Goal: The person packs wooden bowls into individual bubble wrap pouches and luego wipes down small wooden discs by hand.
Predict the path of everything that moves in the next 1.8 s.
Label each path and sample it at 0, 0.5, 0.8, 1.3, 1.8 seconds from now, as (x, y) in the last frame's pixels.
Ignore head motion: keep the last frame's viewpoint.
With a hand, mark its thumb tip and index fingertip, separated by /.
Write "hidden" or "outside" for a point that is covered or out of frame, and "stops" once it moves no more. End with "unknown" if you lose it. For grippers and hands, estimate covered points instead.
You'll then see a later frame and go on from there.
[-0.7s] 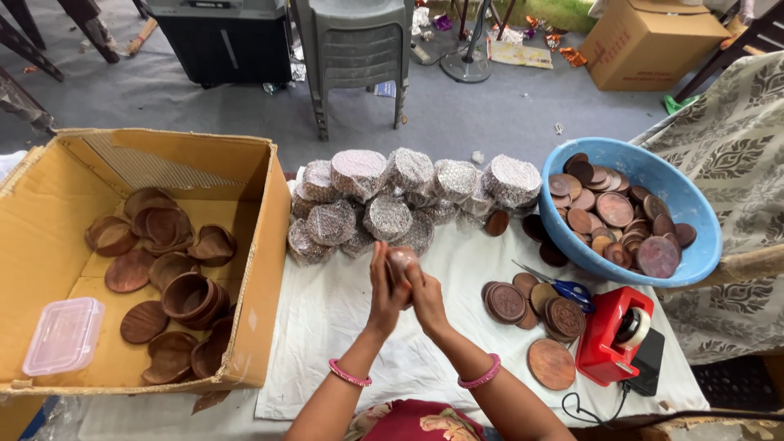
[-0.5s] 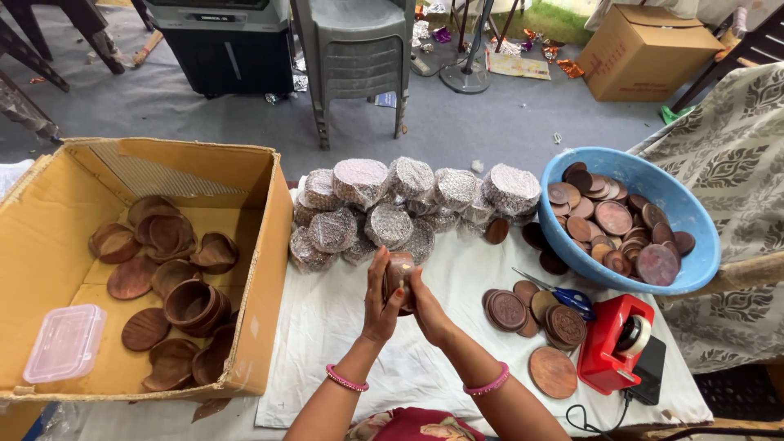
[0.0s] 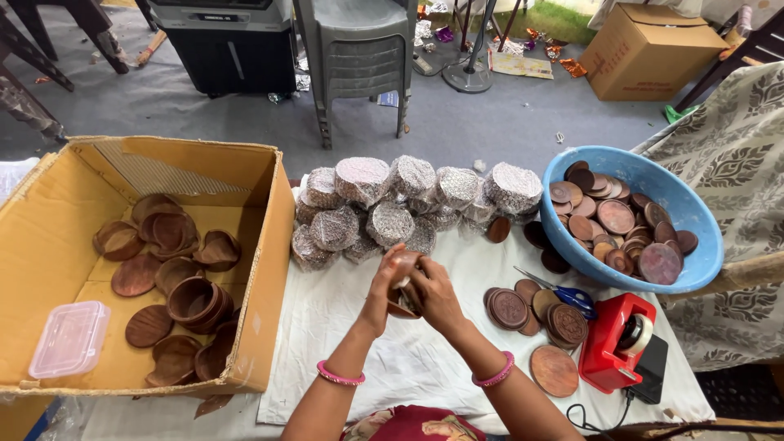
small white wiping cloth: (403, 293) (402, 296) (401, 297) (421, 306) (408, 285)
left hand: (391, 263)/(403, 244) (399, 269)/(412, 246) (395, 264)/(415, 255) (415, 291)/(401, 254) (392, 273)/(412, 258)
right hand: (408, 284)/(406, 268) (413, 286)/(412, 277) (406, 305)/(403, 294) (427, 276)/(418, 273) (405, 298)/(406, 289)

